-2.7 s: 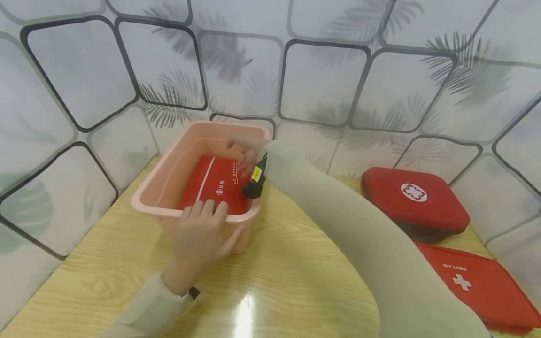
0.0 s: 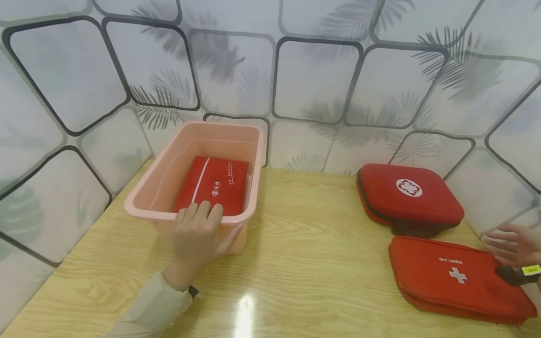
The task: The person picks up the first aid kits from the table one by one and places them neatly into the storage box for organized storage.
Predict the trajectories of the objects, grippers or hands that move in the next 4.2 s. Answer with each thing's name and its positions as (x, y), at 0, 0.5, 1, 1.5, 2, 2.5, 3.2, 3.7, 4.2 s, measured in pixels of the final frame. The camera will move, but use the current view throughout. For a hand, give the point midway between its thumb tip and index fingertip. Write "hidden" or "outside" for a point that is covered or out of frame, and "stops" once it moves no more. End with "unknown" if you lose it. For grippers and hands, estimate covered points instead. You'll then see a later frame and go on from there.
red first aid pouch with white cross: (458, 278) (458, 278) (458, 278) (458, 278) (440, 278) (393, 269) (345, 241) (339, 235) (331, 218)

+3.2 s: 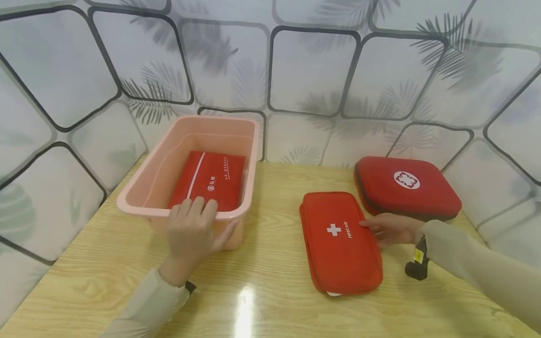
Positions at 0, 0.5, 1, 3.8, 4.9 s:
red first aid pouch with white cross: (340, 239) (334, 234) (325, 217) (313, 109) (235, 113)
right hand: (357, 226) (349, 219) (346, 207) (344, 88) (265, 88)

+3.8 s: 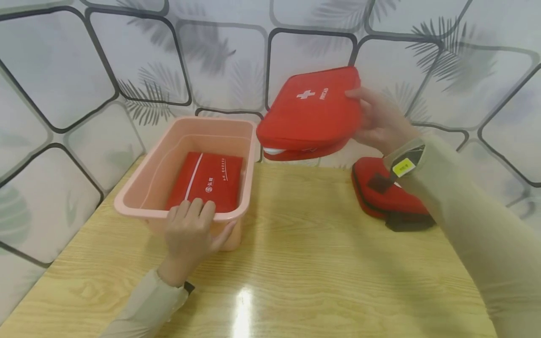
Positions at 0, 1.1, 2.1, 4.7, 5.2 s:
red first aid pouch with white cross: (310, 110) (233, 113) (191, 145) (205, 177) (205, 177)
left hand: (220, 214) (220, 214) (220, 214) (201, 216) (201, 215)
right hand: (341, 89) (263, 89) (209, 122) unknown

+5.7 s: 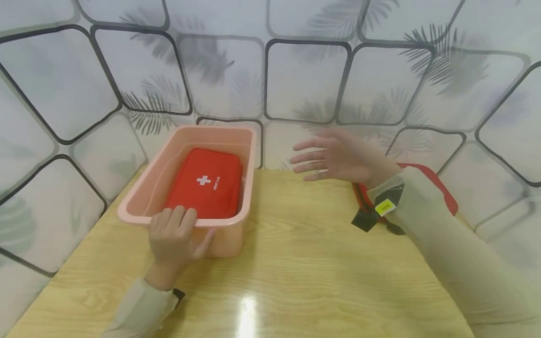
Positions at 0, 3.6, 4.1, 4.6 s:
red hard case with round white emblem: (410, 188) (401, 192) (398, 194) (389, 201)
left hand: (202, 221) (360, 194) (359, 192) (348, 192)

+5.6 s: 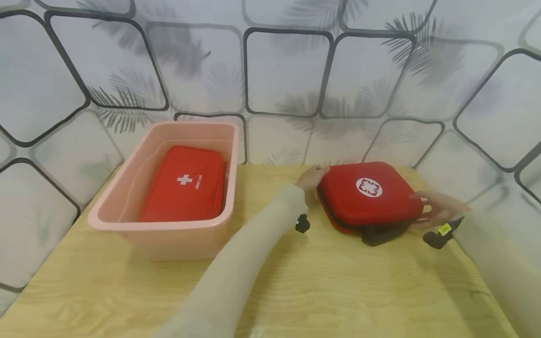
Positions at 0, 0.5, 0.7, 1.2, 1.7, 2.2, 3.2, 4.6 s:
red hard case with round white emblem: (369, 196) (362, 202) (362, 202) (364, 205) (366, 208) (359, 208) (358, 192) (301, 119)
right hand: (406, 200) (399, 197) (409, 198) (401, 212) (398, 216) (388, 209) (387, 188) (354, 109)

